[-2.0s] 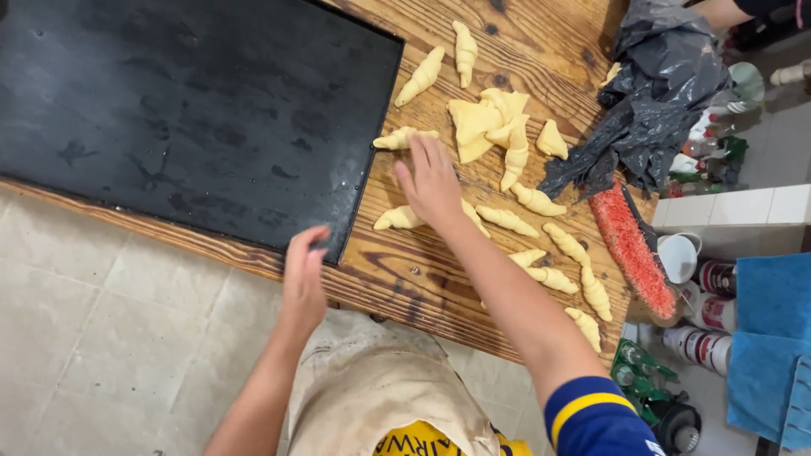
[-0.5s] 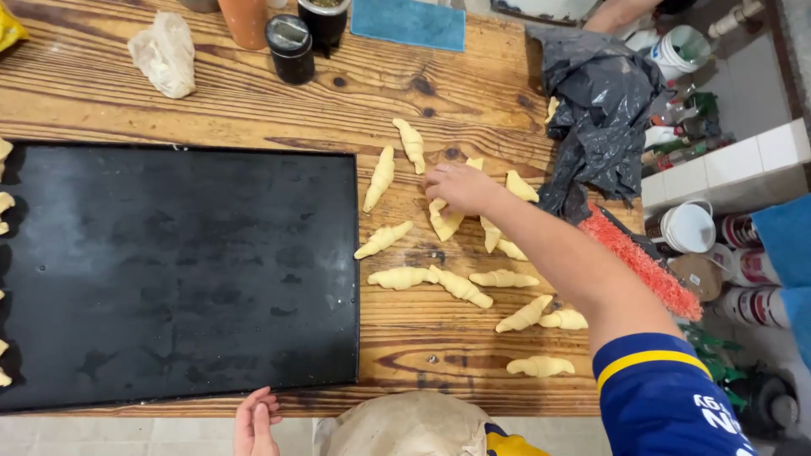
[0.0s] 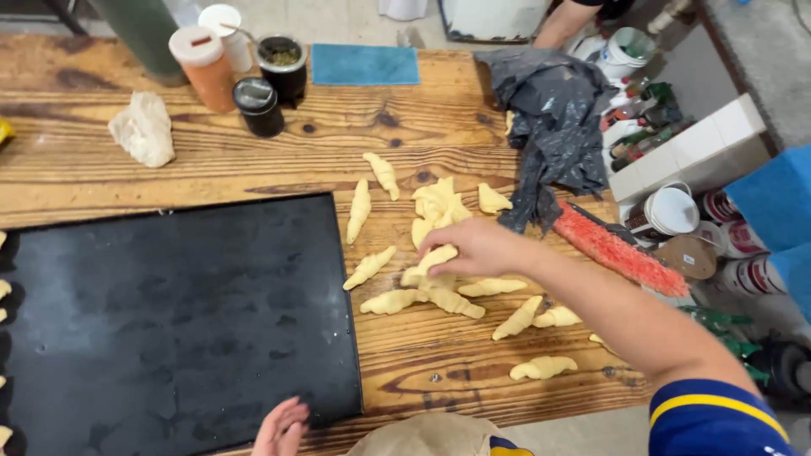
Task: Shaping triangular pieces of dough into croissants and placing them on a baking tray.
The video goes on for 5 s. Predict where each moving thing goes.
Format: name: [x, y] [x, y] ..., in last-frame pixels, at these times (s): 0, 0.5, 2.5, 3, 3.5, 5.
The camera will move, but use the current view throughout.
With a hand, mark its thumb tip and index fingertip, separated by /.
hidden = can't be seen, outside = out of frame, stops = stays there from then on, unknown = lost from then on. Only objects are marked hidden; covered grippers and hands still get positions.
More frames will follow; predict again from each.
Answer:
dough triangle rolled into a croissant: [432, 262] [396, 393] outside outside [561, 427] [538, 415]
left hand: [296, 427]/[295, 401] [393, 394]/[398, 383] unknown
right hand: [429, 277]/[418, 262] [402, 382]/[394, 361] outside outside/[553, 453] [589, 398]/[557, 365] [534, 370]/[517, 360]

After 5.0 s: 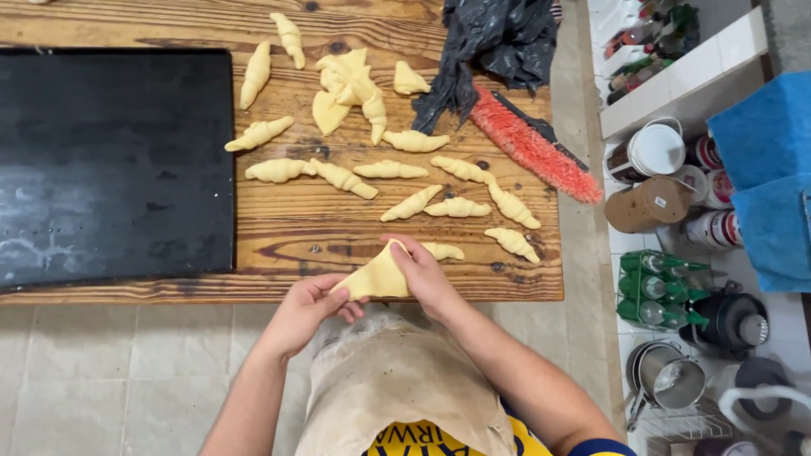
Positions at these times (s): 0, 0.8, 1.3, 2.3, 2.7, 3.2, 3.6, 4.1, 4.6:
dough triangle rolled into a croissant: [378, 277] [335, 239] [318, 219] [326, 225] [322, 235] [342, 248] [303, 235] [335, 247] [323, 235]
left hand: [348, 290]/[362, 278] [264, 201]/[260, 188] [308, 248]/[312, 236] [317, 237]/[320, 207] [313, 226]/[320, 201] [317, 237]/[322, 210] [288, 211]/[293, 189] [313, 238]/[322, 211] [314, 239]/[324, 213]
right hand: [396, 243]/[386, 236] [369, 248]/[369, 235] [330, 247]/[328, 239] [333, 251]/[326, 240] [311, 263]/[315, 220] [354, 271]/[345, 262] [300, 224]/[306, 192] [334, 285]/[333, 243] [339, 236]/[331, 225]

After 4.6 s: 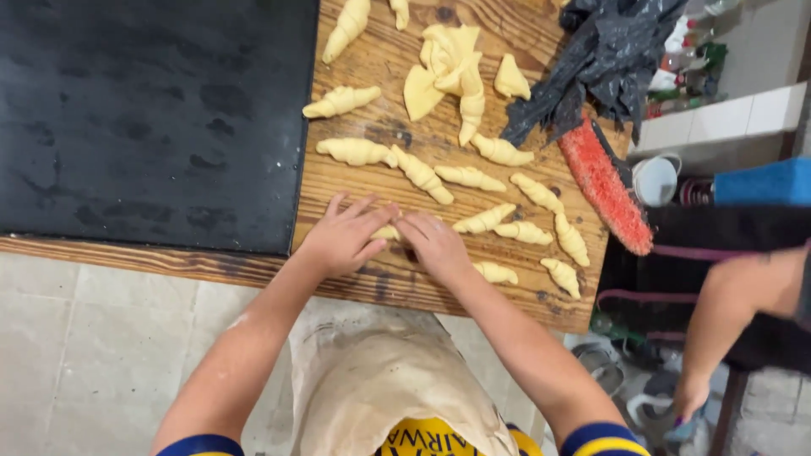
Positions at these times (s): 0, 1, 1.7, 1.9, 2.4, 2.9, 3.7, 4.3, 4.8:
dough triangle rolled into a croissant: [388, 233] [409, 195] [374, 208] stops
rolled raw croissant: [471, 109] [471, 109] [457, 118] [442, 170] stops
dough triangle rolled into a croissant: [452, 80] [452, 80] [452, 80] [452, 80] [458, 93] [469, 198] [433, 296] [447, 304] [477, 306]
left hand: [385, 242]/[397, 212] [393, 210]/[389, 189] [268, 236]/[259, 218] [286, 219]/[274, 199] [295, 221]/[288, 201] [471, 202]/[455, 188] [437, 310]/[437, 291] [408, 321]/[412, 306] [399, 325]/[405, 312]
right hand: [403, 237]/[397, 223] [488, 175]/[500, 143] [465, 131]/[474, 105] [459, 136]/[450, 116] [473, 111]/[467, 102] [502, 197]/[507, 172] [441, 298]/[449, 284] [498, 277]/[489, 276] [546, 281]/[537, 279]

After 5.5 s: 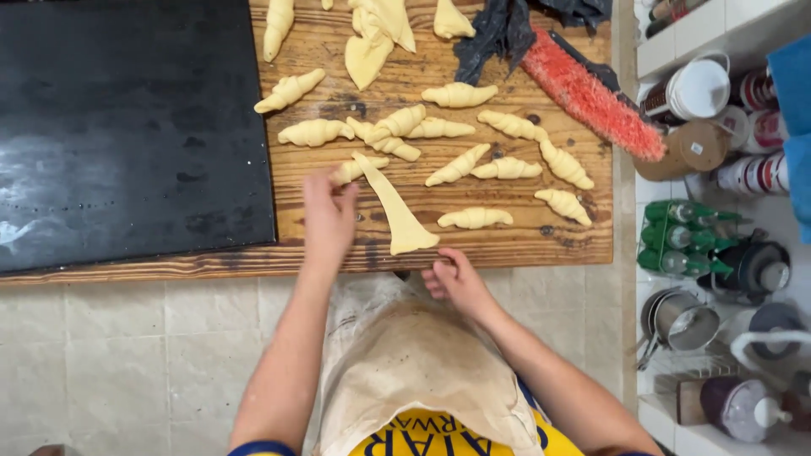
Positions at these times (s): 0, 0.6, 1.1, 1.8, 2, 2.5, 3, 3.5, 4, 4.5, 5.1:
dough triangle rolled into a croissant: [403, 223] [390, 233] [385, 225] [380, 231] [375, 230] [379, 234] [403, 246] [379, 221] [376, 227] [382, 186] [373, 184]
left hand: [356, 194]/[345, 179] [377, 268]/[384, 262] [373, 241]/[361, 210] [365, 230]/[371, 196] [362, 231]/[371, 198] [373, 240]/[376, 201] [375, 238]/[381, 203] [373, 230]/[381, 198] [367, 219]/[370, 182] [348, 224]/[355, 206] [374, 200]/[361, 169]
right hand: [437, 265]/[440, 255] [413, 258]/[410, 250] [387, 232]/[397, 189] [374, 247]/[372, 207] [373, 254]/[372, 210] [367, 244]/[373, 201] [413, 258]/[401, 247] [386, 241]/[383, 207] [371, 233]/[372, 187] [413, 72]/[424, 31] [382, 18]/outside

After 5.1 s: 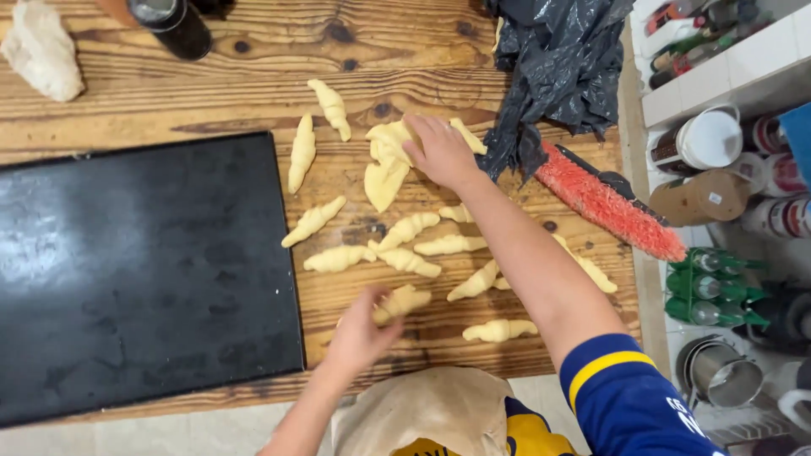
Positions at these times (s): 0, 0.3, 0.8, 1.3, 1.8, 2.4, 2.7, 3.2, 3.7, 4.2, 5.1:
dough triangle rolled into a croissant: [402, 303] [347, 123] [359, 128] stops
dough triangle rolled into a croissant: [392, 139] [398, 142] [414, 146] [430, 188] [455, 221] [454, 260] [461, 269] [436, 287] [441, 290] [453, 332] [455, 362]
flat dough triangle: [400, 136] [406, 143] [418, 150] [431, 185] [464, 204] [469, 242] [478, 240] [503, 207] [431, 144] stops
left hand: [404, 323]/[390, 288] [372, 156]/[328, 96] [415, 165]/[405, 145] [441, 179]/[425, 157] [469, 243]/[446, 200] [474, 284]/[453, 230] [427, 289]/[447, 238] [438, 293]/[431, 260] [426, 311]/[397, 273] [441, 346]/[438, 327] [347, 337]/[357, 326]
right hand: [404, 147]/[405, 121] [410, 134]/[416, 120] [425, 153]/[430, 144] [420, 203]/[454, 155] [484, 211]/[479, 224] [484, 245]/[487, 261] [512, 230]/[499, 228] [535, 199]/[516, 184] [438, 282]/[432, 270] [464, 310]/[470, 296] [493, 334]/[484, 325]

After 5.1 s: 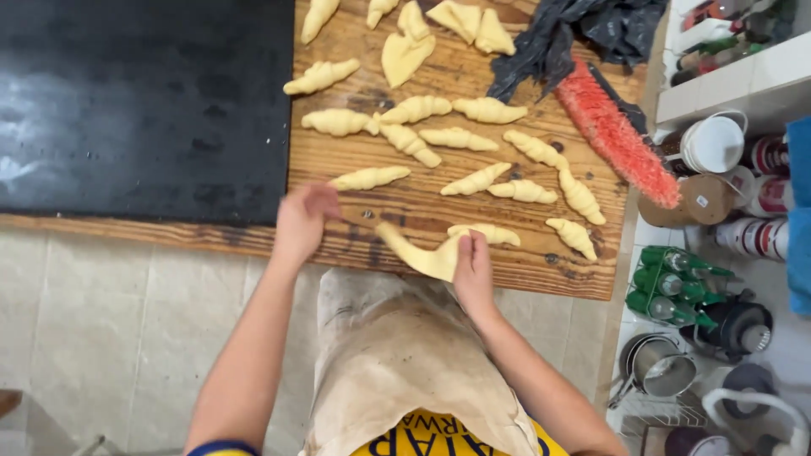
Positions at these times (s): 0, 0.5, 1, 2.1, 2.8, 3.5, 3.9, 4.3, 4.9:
dough triangle rolled into a croissant: [428, 257] [435, 261] [403, 235] [386, 223] [388, 237] [388, 230] [407, 244] [391, 231] [405, 252]
left hand: [326, 206]/[339, 195] [409, 259]/[415, 251] [408, 281]/[403, 246] [378, 236]/[384, 204] [380, 234]/[395, 204] [372, 222]/[382, 190] [387, 234]/[400, 204] [379, 232]/[392, 198] [380, 226]/[389, 192]
right hand: [472, 235]/[465, 228] [457, 252]/[454, 234] [423, 269]/[425, 242] [390, 247]/[382, 230] [387, 263]/[387, 224] [388, 251]/[387, 213] [393, 286]/[398, 245] [397, 245]/[392, 214] [393, 269]/[394, 230]

